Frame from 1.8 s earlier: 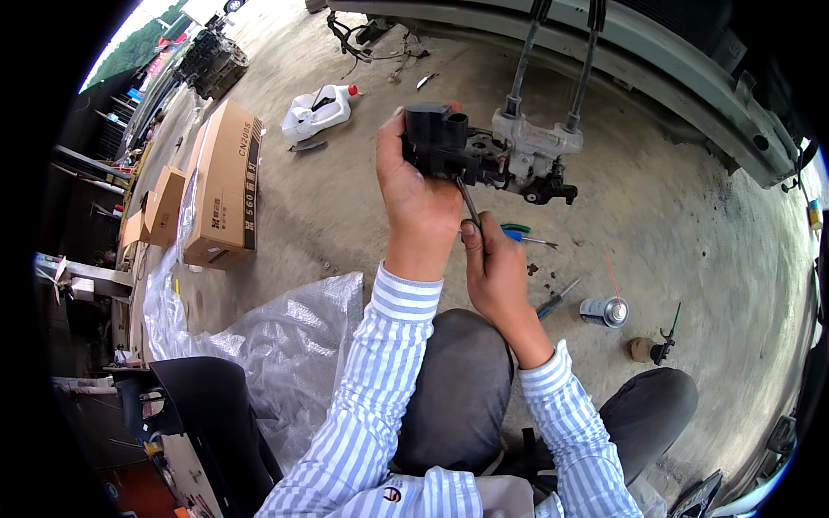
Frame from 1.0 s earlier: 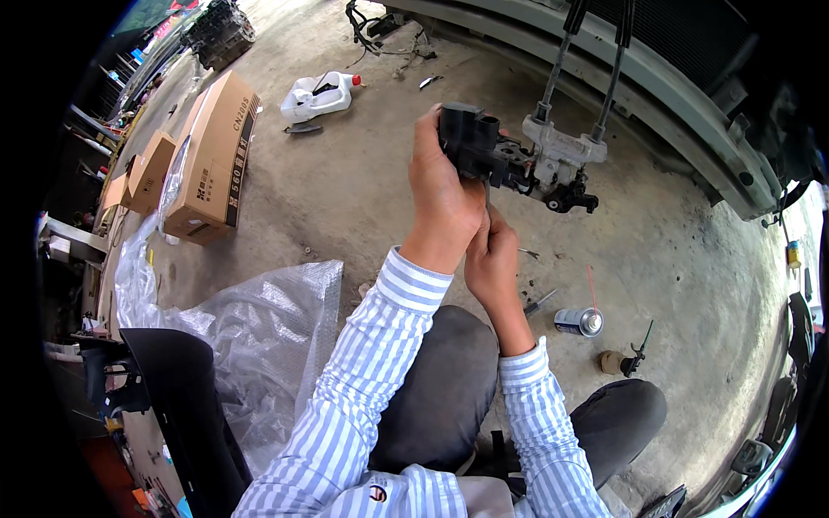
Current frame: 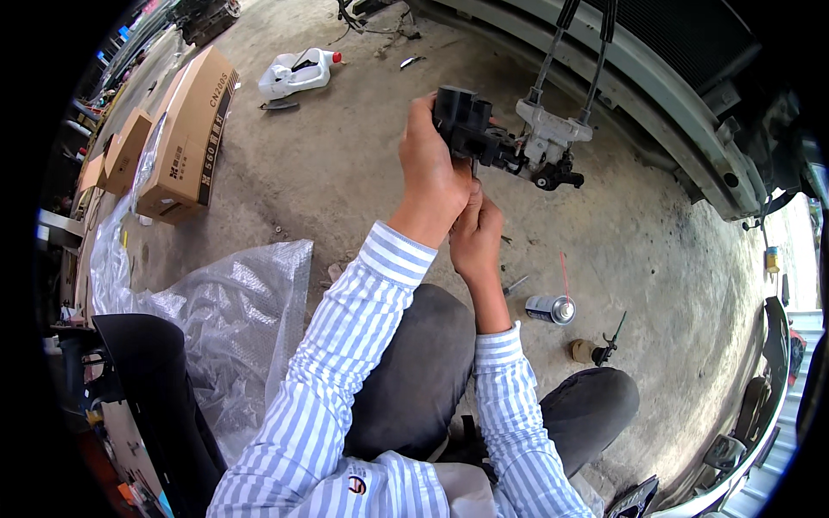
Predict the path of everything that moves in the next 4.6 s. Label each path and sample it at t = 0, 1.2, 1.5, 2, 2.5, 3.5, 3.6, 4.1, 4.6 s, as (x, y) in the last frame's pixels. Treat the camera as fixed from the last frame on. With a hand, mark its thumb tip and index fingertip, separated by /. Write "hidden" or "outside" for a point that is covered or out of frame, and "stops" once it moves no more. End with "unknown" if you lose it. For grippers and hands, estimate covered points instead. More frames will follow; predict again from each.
black car door latch with cables: (490, 139) (456, 169) (467, 181) (487, 194) (514, 198) (486, 188) (468, 183) (449, 169) (440, 168)
teal-handled screwdriver: (471, 197) (493, 308) stops
left hand: (425, 99)/(456, 98) (428, 95)/(457, 106) (457, 103)/(490, 121) (473, 99)/(518, 117) (496, 116)/(529, 134) (449, 88)/(496, 114) (446, 85)/(495, 114) (432, 75)/(467, 90) (409, 61)/(453, 70)
right hand: (472, 182)/(453, 212) (517, 226)/(505, 216) (519, 228)/(520, 179) (526, 247)/(537, 198) (535, 252)/(549, 203) (477, 254)/(524, 225) (479, 248)/(527, 220) (461, 246)/(510, 223) (452, 256)/(499, 241)

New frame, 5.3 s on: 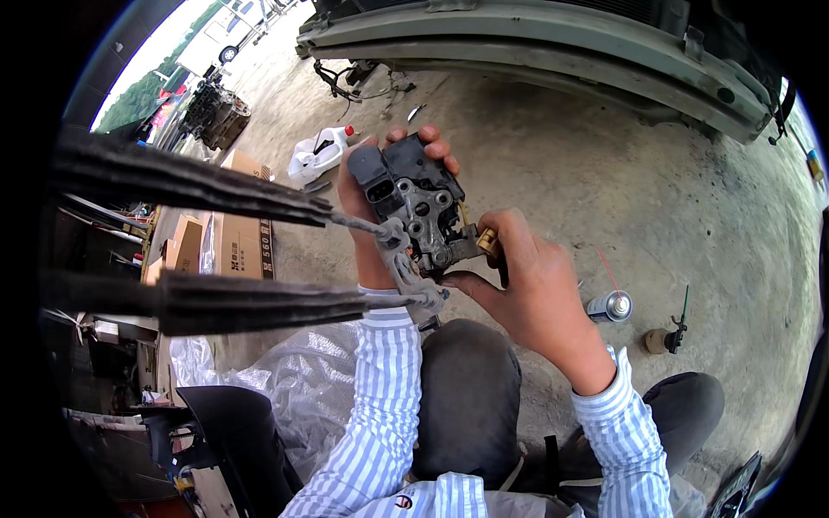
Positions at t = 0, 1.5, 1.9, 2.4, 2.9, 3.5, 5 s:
black car door latch with cables: (414, 208) (465, 200) (460, 200) (459, 204) (437, 203) (435, 210) (415, 192)
left hand: (361, 138)/(393, 137) (412, 135)/(441, 138) (408, 136)/(433, 144) (404, 135)/(432, 143) (388, 138)/(406, 148) (386, 139)/(403, 149) (366, 166)/(389, 155)
right hand: (458, 283)/(484, 232) (512, 250)/(523, 194) (504, 258)/(517, 202) (507, 257)/(524, 207) (496, 264)/(501, 207) (492, 269)/(499, 213) (599, 312)/(636, 276)

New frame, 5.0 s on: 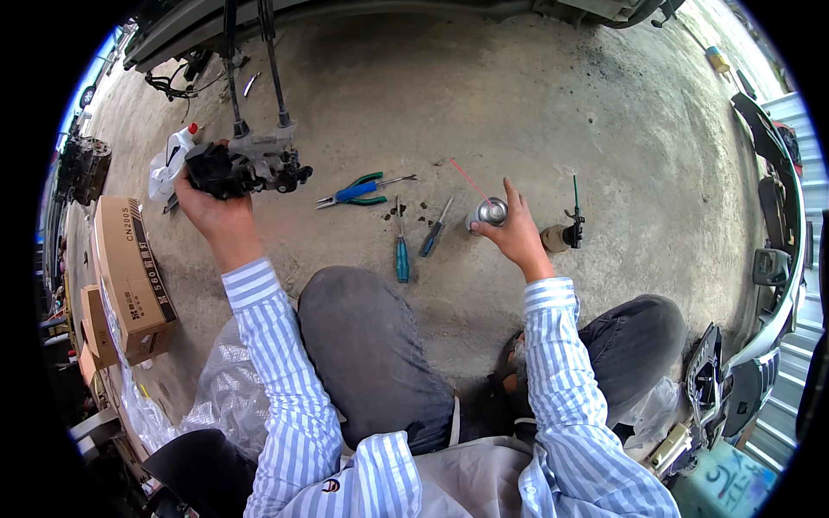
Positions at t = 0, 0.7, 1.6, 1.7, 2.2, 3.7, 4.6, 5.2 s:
black car door latch with cables: (240, 168) (304, 157) (310, 154) (313, 156) (308, 158) (309, 164) (308, 167) (300, 169)
oil can with green spout: (562, 236) (570, 236) (466, 229) (440, 242) (390, 259) (378, 267) (386, 271) (412, 264)
left hand: (186, 164)/(204, 142) (229, 145)/(244, 150) (235, 136)/(252, 137) (235, 137)/(253, 139) (230, 137)/(247, 137) (230, 138)/(249, 138) (230, 138)/(247, 146) (215, 137)/(237, 147)
right hand: (478, 225)/(510, 178) (563, 249)/(589, 219) (475, 256)/(439, 187) (451, 262)/(412, 204) (398, 271)/(368, 218) (393, 280)/(368, 232) (394, 281)/(369, 238) (415, 275)/(385, 225)

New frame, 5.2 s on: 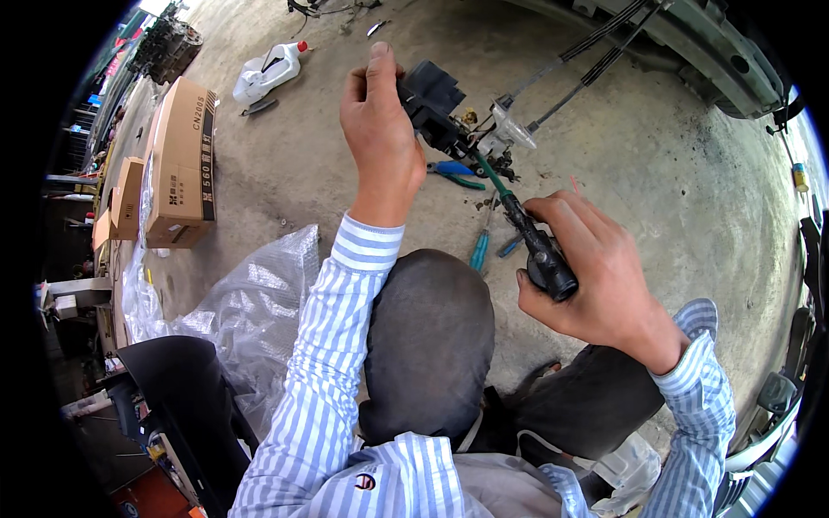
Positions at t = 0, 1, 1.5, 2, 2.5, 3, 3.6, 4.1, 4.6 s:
black car door latch with cables: (449, 122) (454, 127) (459, 131) (457, 128) (455, 128) (435, 138) (441, 119) stops
oil can with green spout: (544, 260) (549, 261) (499, 242) (509, 235) (516, 228) (667, 242) (558, 269) (502, 241) (488, 236)
left hand: (375, 48)/(389, 70) (384, 53)/(399, 75) (392, 54)/(409, 74) (396, 57)/(411, 79) (396, 58)/(410, 79) (372, 59)/(386, 79) (363, 40)/(383, 64) stops
right hand: (535, 273)/(533, 213) (531, 274)/(530, 209) (495, 257)/(498, 205) (499, 253)/(502, 196) (501, 251)/(505, 197) (665, 233)/(677, 204) (548, 285)/(541, 206) (490, 253)/(494, 198) (482, 247)/(485, 191)

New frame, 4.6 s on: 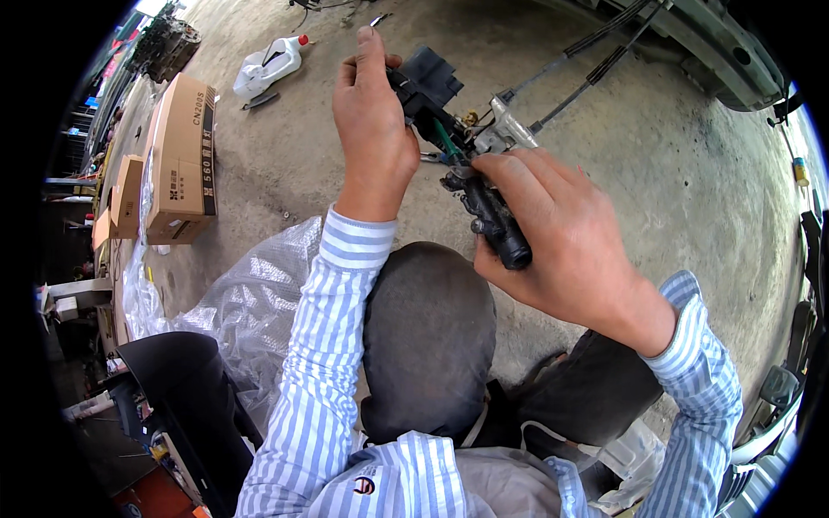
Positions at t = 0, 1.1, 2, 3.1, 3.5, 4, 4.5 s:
black car door latch with cables: (443, 106) (442, 112) (381, 127) (394, 128) (386, 102) (401, 119) (383, 121)
oil can with green spout: (495, 224) (497, 228) (627, 272) (650, 254) stops
left hand: (363, 29)/(383, 57) (367, 37)/(384, 56) (322, 62)/(364, 63) (367, 63)/(423, 63) (338, 57)/(408, 53) (347, 70)/(412, 61) (333, 71)/(393, 57)
right hand: (489, 235)/(492, 177) (491, 241)/(477, 176) (627, 260)/(647, 254) (431, 157)/(441, 133) (432, 127)/(450, 105) (450, 154)/(469, 131) (436, 173)/(450, 151)

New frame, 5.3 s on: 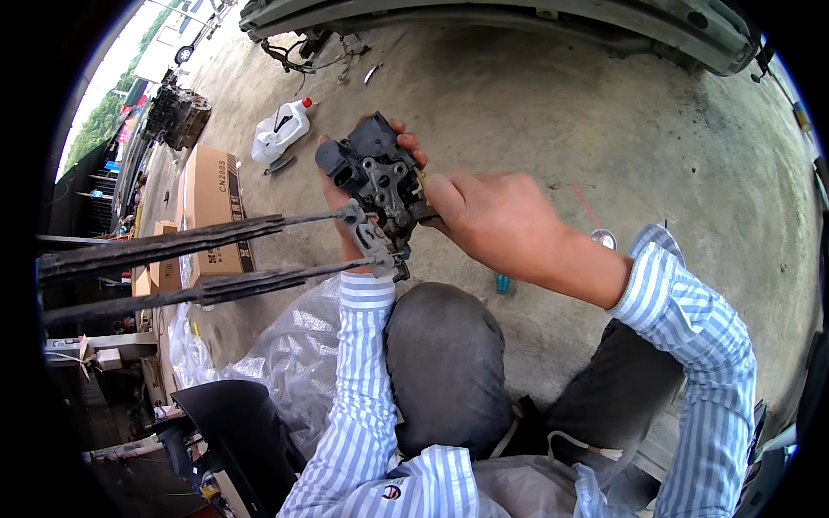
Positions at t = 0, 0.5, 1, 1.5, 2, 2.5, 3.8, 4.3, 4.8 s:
black car door latch with cables: (381, 184) (374, 183) (364, 179) (359, 180) (373, 182) (389, 185) (411, 167) (423, 177) (416, 154)
oil can with green spout: (666, 255) (666, 255) (666, 255) (666, 255) (666, 255) (666, 255) (666, 255) (666, 255) (654, 286)
left hand: (320, 143)/(370, 117) (318, 135)/(380, 115) (292, 149)/(353, 109) (291, 150)/(343, 113) (308, 146)/(347, 110) (332, 143)/(385, 110) (363, 134)/(419, 111) (390, 148)/(428, 135) (377, 125)/(420, 108)
right hand: (450, 213)/(453, 199) (436, 222)/(434, 179) (389, 275)/(421, 183) (394, 280)/(413, 181) (439, 250)/(445, 196) (440, 173)/(427, 145) (509, 253)/(517, 226) (596, 266)/(619, 255) (652, 284)/(667, 286)

